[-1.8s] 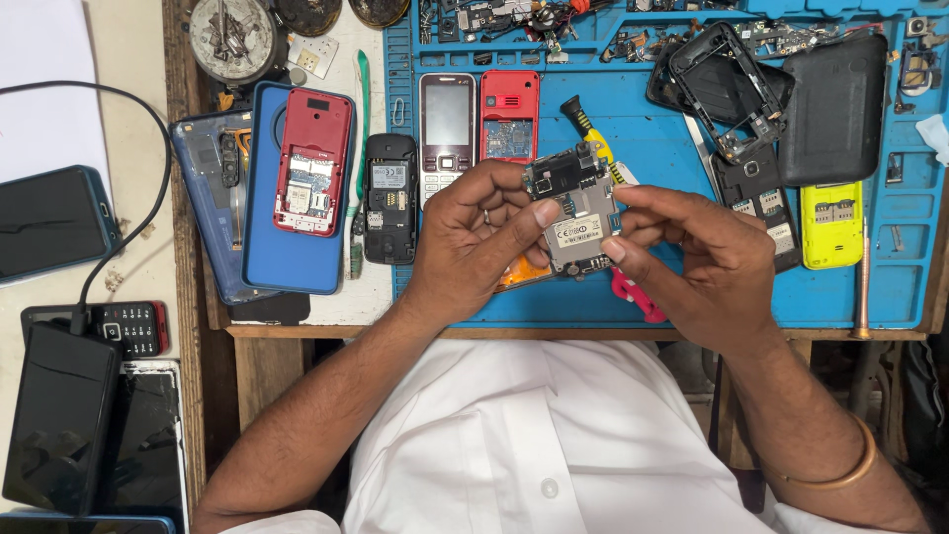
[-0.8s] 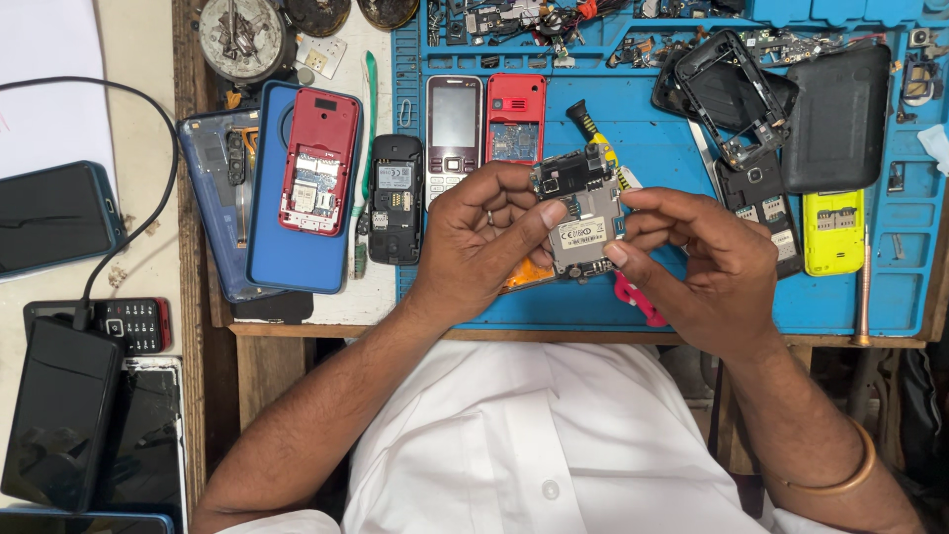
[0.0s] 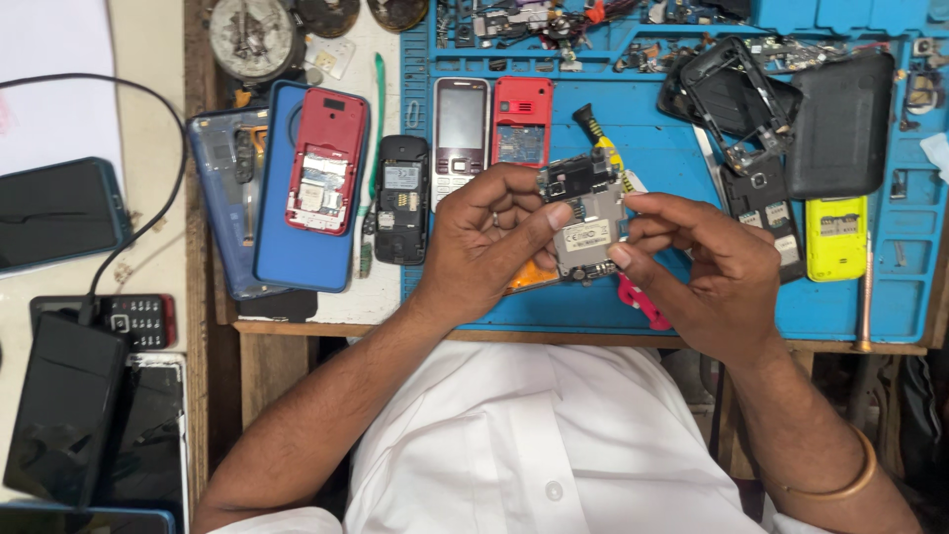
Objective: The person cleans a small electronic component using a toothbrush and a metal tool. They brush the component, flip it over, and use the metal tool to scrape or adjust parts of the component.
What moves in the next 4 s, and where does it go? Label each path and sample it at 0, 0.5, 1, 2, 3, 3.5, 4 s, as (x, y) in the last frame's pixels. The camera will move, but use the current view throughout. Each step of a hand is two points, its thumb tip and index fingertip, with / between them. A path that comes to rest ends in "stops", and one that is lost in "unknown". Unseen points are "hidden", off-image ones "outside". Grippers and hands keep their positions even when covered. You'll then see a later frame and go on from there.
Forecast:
phone circuit board with metal shield: (586, 218) (587, 223) (581, 221) (585, 225) (580, 226) (608, 190) (613, 189)
left hand: (558, 218)/(559, 195) (559, 223)/(559, 195) (557, 218)/(557, 193) (560, 221)/(562, 199) (559, 216)/(559, 141) (586, 267)/(570, 137) (591, 276)/(572, 133)
right hand: (622, 255)/(636, 200) (619, 258)/(634, 205) (603, 271)/(624, 195) (604, 283)/(625, 187) (601, 293)/(644, 171) (634, 251)/(678, 144) (641, 248)/(675, 150)

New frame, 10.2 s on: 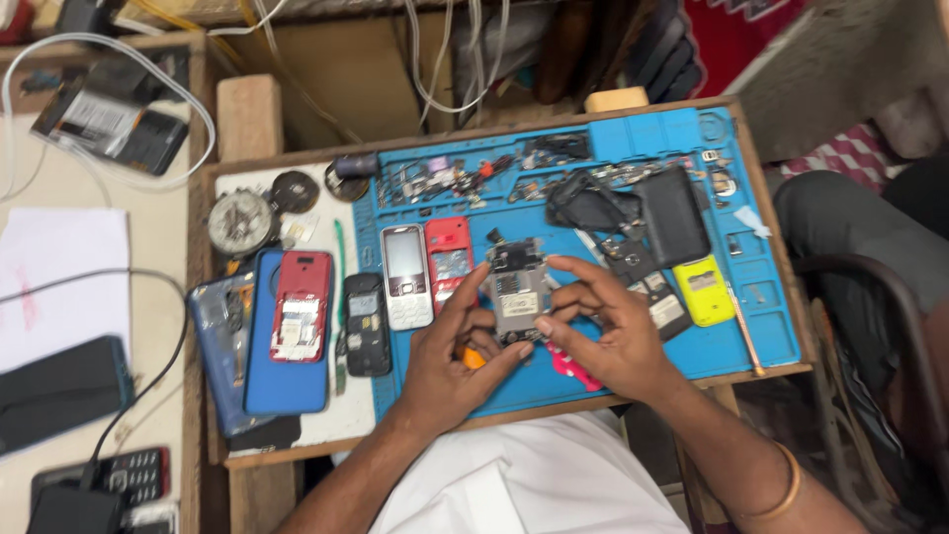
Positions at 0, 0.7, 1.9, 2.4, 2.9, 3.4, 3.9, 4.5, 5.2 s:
phone circuit board with metal shield: (517, 292) (505, 277) (453, 278) (418, 267) (388, 258) (500, 293) (501, 310) (451, 309) (438, 276)
pink and blue toothbrush: (564, 360) (564, 360) (564, 360) (564, 360) (564, 360) (564, 360) (564, 360) (564, 360) (580, 270)
yellow and black screwdriver: (497, 237) (497, 237) (497, 237) (497, 237) (497, 237) (497, 237) (497, 237) (497, 237) (550, 230)
metal tweezers: hidden hidden hidden (538, 285) (538, 285) (538, 285) (538, 285) (551, 257) (567, 222)
left hand: (523, 354)/(481, 264) (504, 338)/(462, 253) (420, 304)/(394, 263) unknown
right hand: (545, 331)/(550, 263) (533, 327)/(540, 245) (526, 332)/(523, 248) (858, 225)/(724, 139) (789, 210)/(664, 150) (527, 350)/(527, 257) (505, 379)/(513, 261) (518, 339)/(518, 287) (564, 286)/(581, 265)

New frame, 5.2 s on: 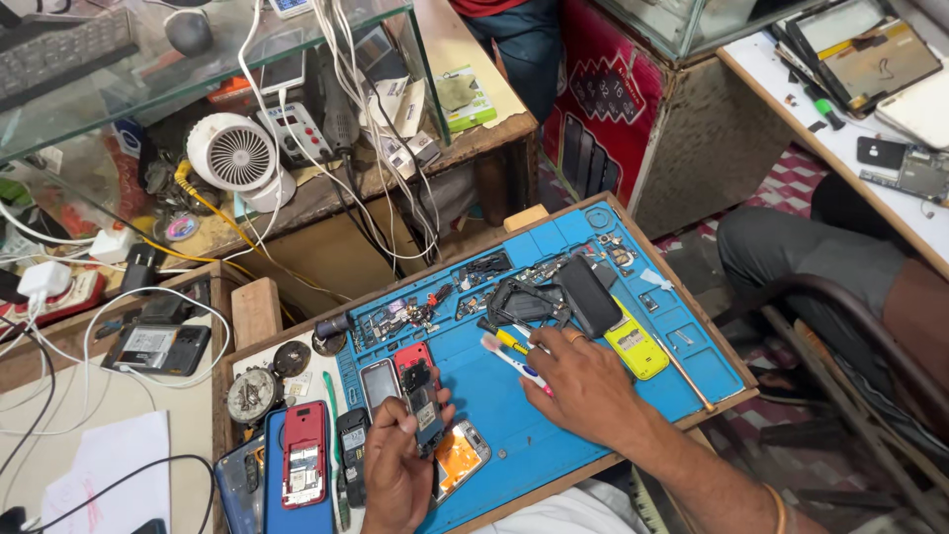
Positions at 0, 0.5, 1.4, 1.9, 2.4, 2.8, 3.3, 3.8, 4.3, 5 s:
phone circuit board with metal shield: (423, 403) (435, 417) (433, 409) (441, 414) (455, 427) (461, 428) (454, 431) (441, 413) (440, 417) (488, 449)
pink and blue toothbrush: (526, 371) (524, 389) (528, 389) (524, 393) (520, 401) (513, 407) (517, 382) (510, 388) (525, 377) (525, 401)
metal tweezers: (526, 332) (546, 354) stops
left hand: (412, 415)/(411, 423) (409, 409)/(429, 400) (402, 402)/(433, 383) (412, 407)/(432, 375) (454, 442)/(446, 375) (473, 446)/(454, 378) (443, 435)/(457, 378) (407, 404)/(445, 383) (429, 412)/(437, 378) (491, 455)/(501, 435)
right hand: (526, 387)/(535, 366) (525, 403)/(522, 383) (532, 394)/(516, 382) (526, 404)/(514, 379) (524, 412)/(511, 376) (516, 422)/(501, 391) (520, 397)/(505, 367) (514, 405)/(503, 368) (511, 402)/(500, 382) (514, 429)/(509, 419)

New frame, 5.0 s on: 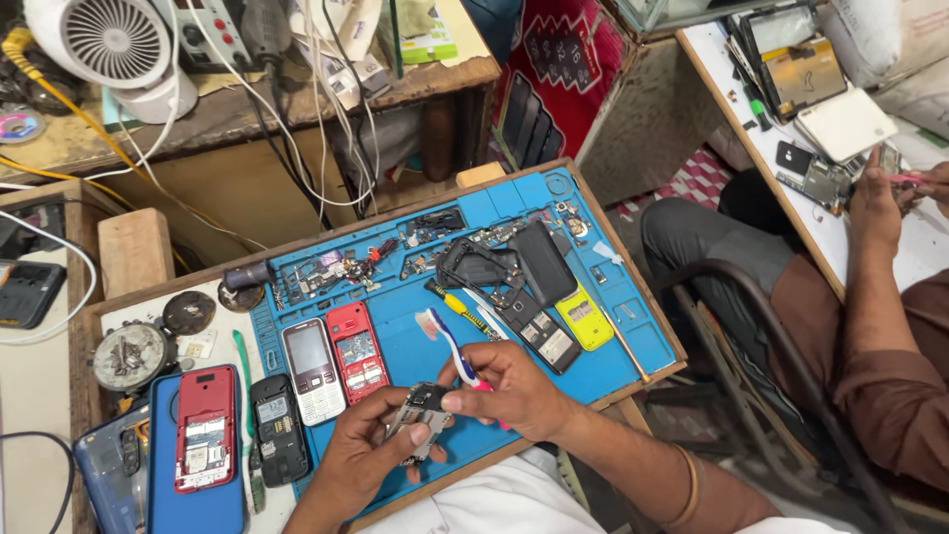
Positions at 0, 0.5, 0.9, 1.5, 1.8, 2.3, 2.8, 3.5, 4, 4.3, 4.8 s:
phone circuit board with metal shield: (420, 421) (423, 449) (363, 390) (376, 393) (360, 387) (368, 392) (366, 389) (364, 382) (350, 367) (358, 362) (369, 362)
pink and blue toothbrush: (464, 371) (455, 382) (450, 358) (457, 366) (455, 392) (451, 389) (452, 379) (479, 337) (464, 398) stops
left hand: (422, 427)/(432, 404) (399, 431)/(429, 420) (335, 381)/(363, 361) (361, 381)/(375, 354) (347, 373)/(365, 347) (354, 378)/(372, 355) (351, 383)/(368, 359) (353, 380)/(358, 353) (323, 378)/(343, 345) (333, 381)/(347, 343) (353, 385)/(353, 345)
right hand: (452, 402)/(445, 389) (447, 415)/(439, 404) (451, 370)/(423, 349) (452, 388)/(433, 346) (446, 411)/(423, 377) (448, 406)/(417, 378) (443, 395)/(416, 365) (463, 356)/(451, 318) (445, 394)/(434, 360) (453, 495)/(444, 454) (399, 496)/(389, 461)

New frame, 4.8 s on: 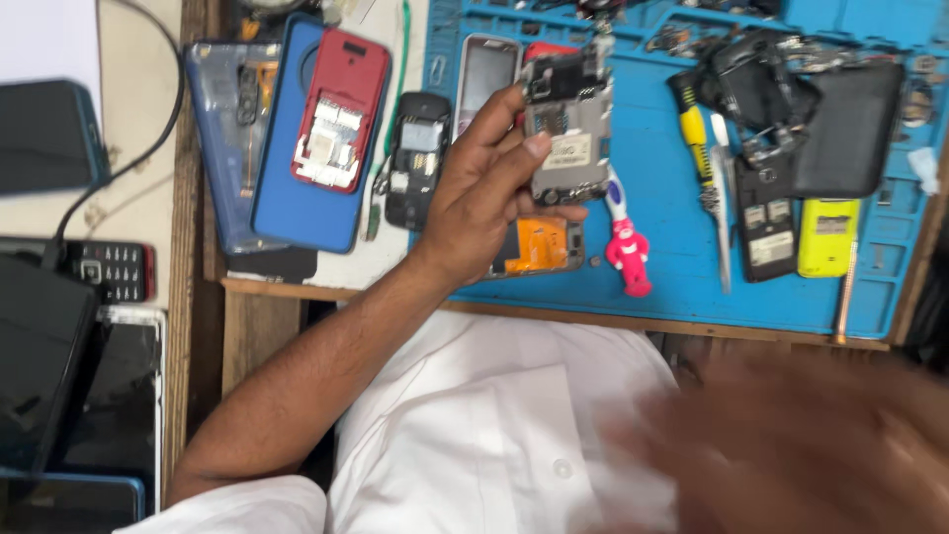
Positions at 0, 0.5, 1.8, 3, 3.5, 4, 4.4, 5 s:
phone circuit board with metal shield: (568, 128) (594, 157) (594, 161) (600, 165) (612, 156) (620, 154) (616, 145) (559, 131)
left hand: (538, 148)/(553, 88) (571, 163)/(594, 116) (574, 165)/(597, 127) (580, 171)/(601, 117) (580, 166)/(587, 97) (583, 165)/(583, 102) (571, 162)/(564, 97) (498, 128)/(468, 69)
right hand: (608, 351)/(643, 317) (622, 206)/(661, 144) (619, 213)/(648, 159) (617, 211)/(656, 141) (626, 213)/(669, 136) (636, 210)/(677, 141) (642, 206)/(686, 128) (630, 211)/(680, 116)

